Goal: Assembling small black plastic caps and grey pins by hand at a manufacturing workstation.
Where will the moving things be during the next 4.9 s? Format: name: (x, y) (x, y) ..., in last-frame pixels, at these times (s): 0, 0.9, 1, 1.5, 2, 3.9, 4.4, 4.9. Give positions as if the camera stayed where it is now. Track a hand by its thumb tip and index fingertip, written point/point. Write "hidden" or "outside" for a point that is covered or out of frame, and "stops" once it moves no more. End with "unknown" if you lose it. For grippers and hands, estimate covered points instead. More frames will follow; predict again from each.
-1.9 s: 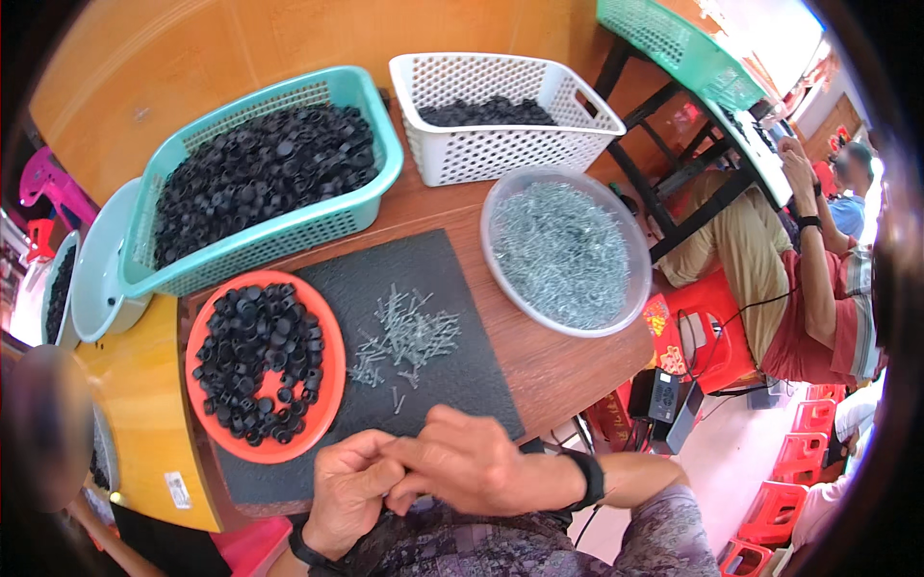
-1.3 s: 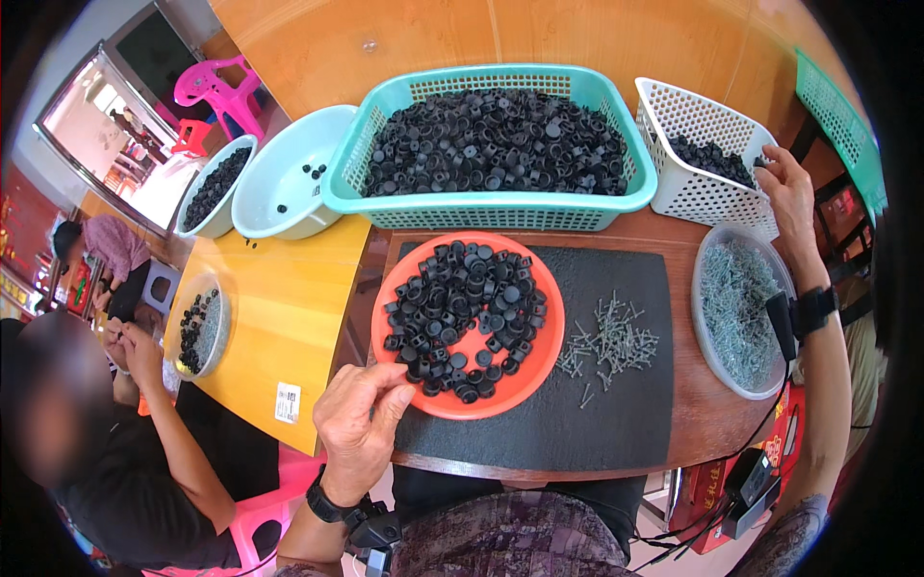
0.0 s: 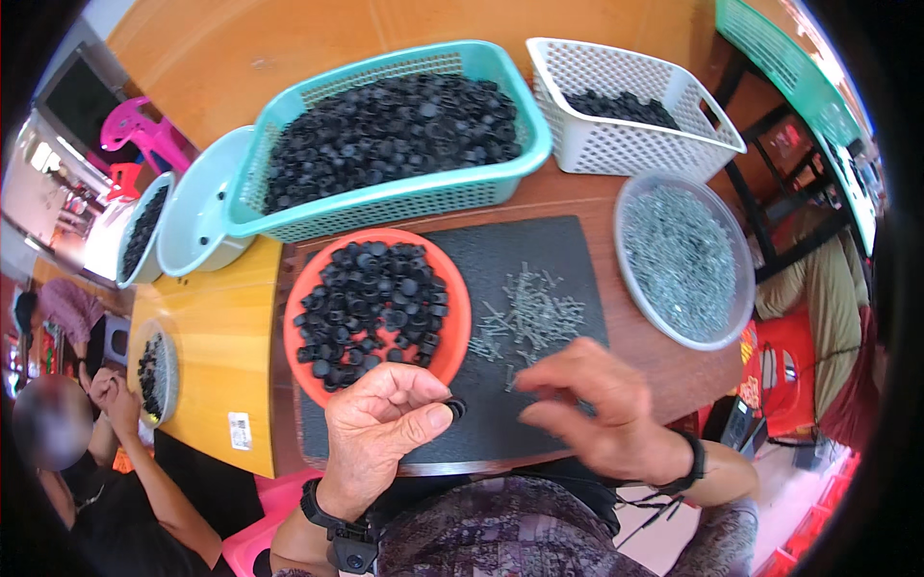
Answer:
black plastic cap: (453, 410) (505, 425) (504, 426) (502, 417) hidden hidden hidden hidden
left hand: (445, 411)/(437, 386) (489, 422)/(488, 408) (487, 423)/(489, 407) (464, 420)/(475, 405) (474, 421)/(477, 407) (466, 442)/(472, 422) (492, 436)/(482, 411) (471, 435)/(478, 415)
right hand: (532, 416)/(531, 380) (516, 437)/(518, 412) (517, 440)/(518, 414) (516, 437)/(517, 413) (505, 430)/(505, 413) (516, 429)/(523, 424) (500, 422)/(513, 415) (513, 419)/(498, 400)

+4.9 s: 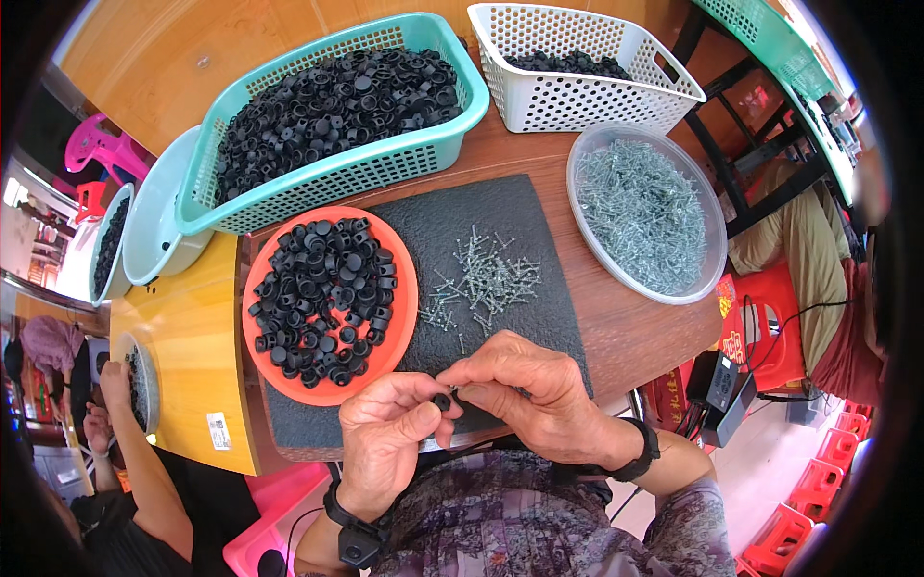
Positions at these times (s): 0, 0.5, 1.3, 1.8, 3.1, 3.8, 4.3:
left hand: (431, 408)/(438, 387) (433, 410)/(444, 391) (451, 416)/(442, 395) (448, 423)/(437, 395) (428, 405)/(424, 388) (451, 421)/(436, 395) (455, 421)/(444, 396)
right hand: (473, 388)/(453, 369) (482, 391)/(469, 377) (478, 406)/(470, 392) (471, 407)/(466, 396) (465, 413)/(462, 385) (479, 414)/(471, 385) (485, 403)/(475, 374)

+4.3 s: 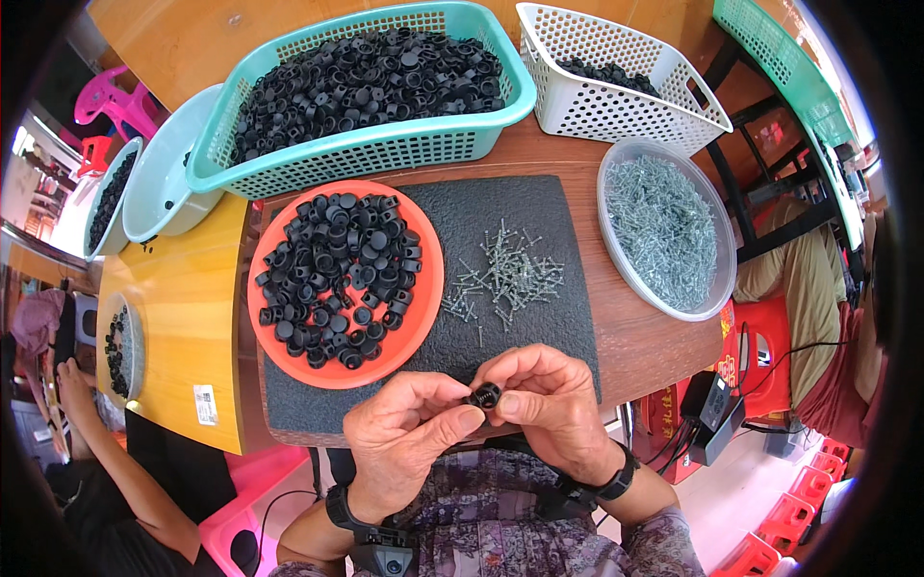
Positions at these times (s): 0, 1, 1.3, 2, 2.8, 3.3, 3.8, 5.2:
black plastic cap: (487, 395) (479, 404) (486, 407) (484, 405) (474, 403) (471, 415) hidden hidden
left hand: (471, 416)/(462, 389) (473, 420)/(456, 380) (482, 424)/(468, 374) (484, 425)/(479, 378) (490, 423)/(471, 388) (487, 434)/(471, 397) (475, 405)/(471, 386) (339, 316)/(334, 305)
right hand: (501, 399)/(492, 369) (493, 409)/(490, 387) (497, 415)/(496, 390) (496, 409)/(502, 392) (493, 409)/(493, 391) (470, 452)/(482, 390) (482, 433)/(489, 388) (521, 328)/(526, 318)

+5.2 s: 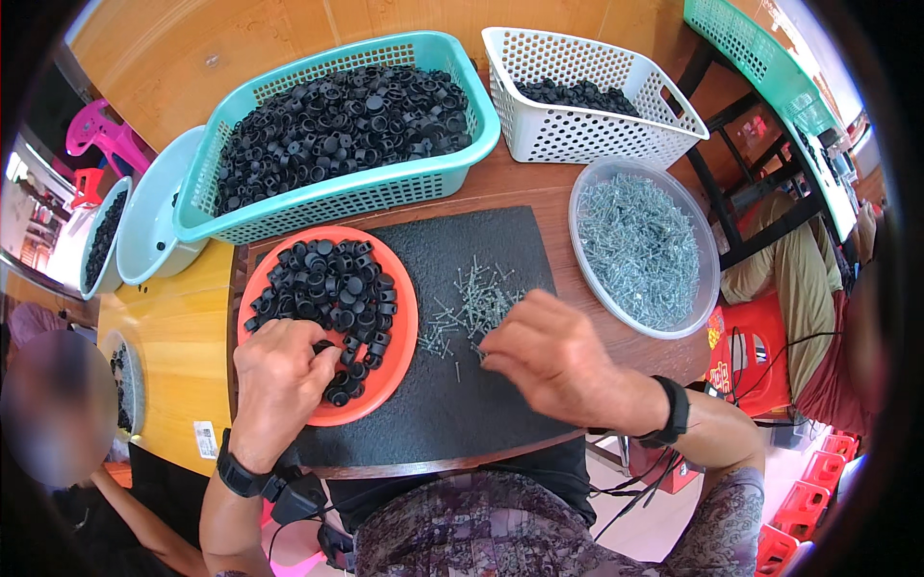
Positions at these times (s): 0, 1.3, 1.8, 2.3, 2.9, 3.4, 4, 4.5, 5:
small black plastic insert: (323, 348) (438, 425) (449, 428) (442, 425) (443, 430) (446, 428) (443, 428) (416, 446) (391, 462)
grey pin: hidden (460, 380) hidden hidden (453, 426) (454, 427) hidden hidden (400, 467)
left hand: (325, 357)/(320, 347) (440, 440)/(430, 415) (455, 441)/(444, 415) (435, 433)/(440, 408) (435, 431)/(444, 413) (437, 432)/(445, 415) (436, 429)/(442, 413) (444, 442)/(448, 426) (380, 462)/(391, 446)
right hand: (498, 361)/(502, 351) (476, 390)/(469, 372) (462, 432)/(462, 418) (462, 432)/(466, 422) (472, 426)/(472, 421) (470, 431)/(473, 426) (465, 431)/(465, 426) (461, 443)/(467, 441) (357, 406)/(364, 387)

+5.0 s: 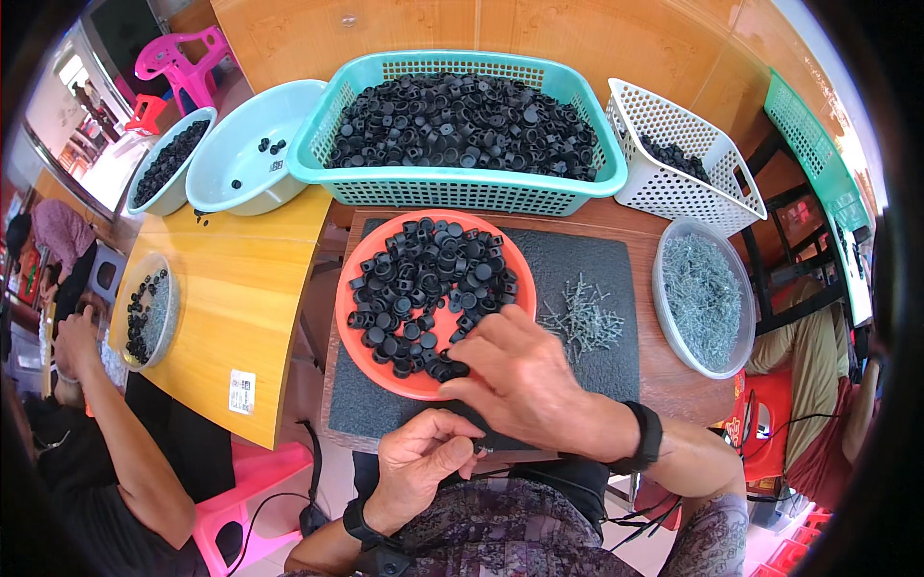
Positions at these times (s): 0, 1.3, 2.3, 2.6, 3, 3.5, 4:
small black plastic insert: (475, 444) (471, 441) (515, 423) (525, 415) hidden hidden hidden
grey pin: (484, 450) (481, 444) (523, 425) (533, 418) (547, 415) hidden hidden
black plastic cap: hidden hidden (533, 410) (543, 405) (554, 413) (549, 414) (543, 418)
left hand: (468, 442)/(475, 430) (461, 434)/(467, 425) (506, 412)/(510, 407) (509, 405)/(519, 401) (529, 414)/(521, 403) stops
right hand: (458, 385)/(471, 367) (460, 391)/(471, 378) (539, 425)/(534, 397) (547, 423)/(544, 394) (565, 420)/(553, 392) (561, 422)/(551, 395) (548, 427)/(548, 398)

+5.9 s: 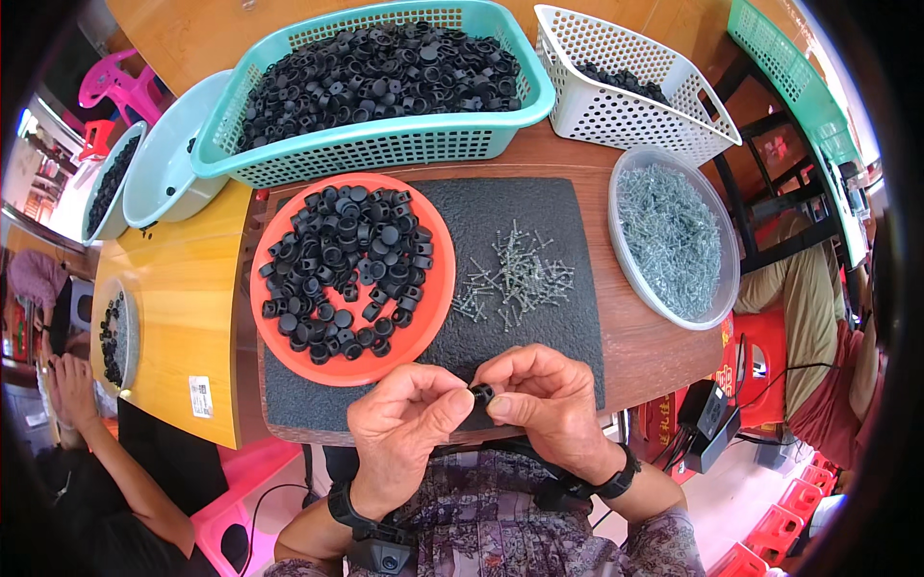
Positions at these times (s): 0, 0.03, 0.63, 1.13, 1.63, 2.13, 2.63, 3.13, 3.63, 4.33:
left hand: (465, 397)/(455, 386) (465, 397)/(455, 385) (462, 394)/(457, 376) (476, 406)/(460, 375) (480, 411)/(469, 370) (477, 412)/(473, 372) (482, 414)/(471, 377) (485, 411)/(476, 378) (488, 406)/(473, 376) (491, 426)/(470, 391)
right hand: (492, 406)/(488, 373) (492, 406)/(488, 373) (487, 404)/(490, 380) (495, 406)/(497, 384) (492, 409)/(495, 384) (493, 405)/(494, 386) (498, 404)/(494, 391) (493, 402)/(494, 393) (490, 403)/(496, 390) (497, 416)/(501, 403)

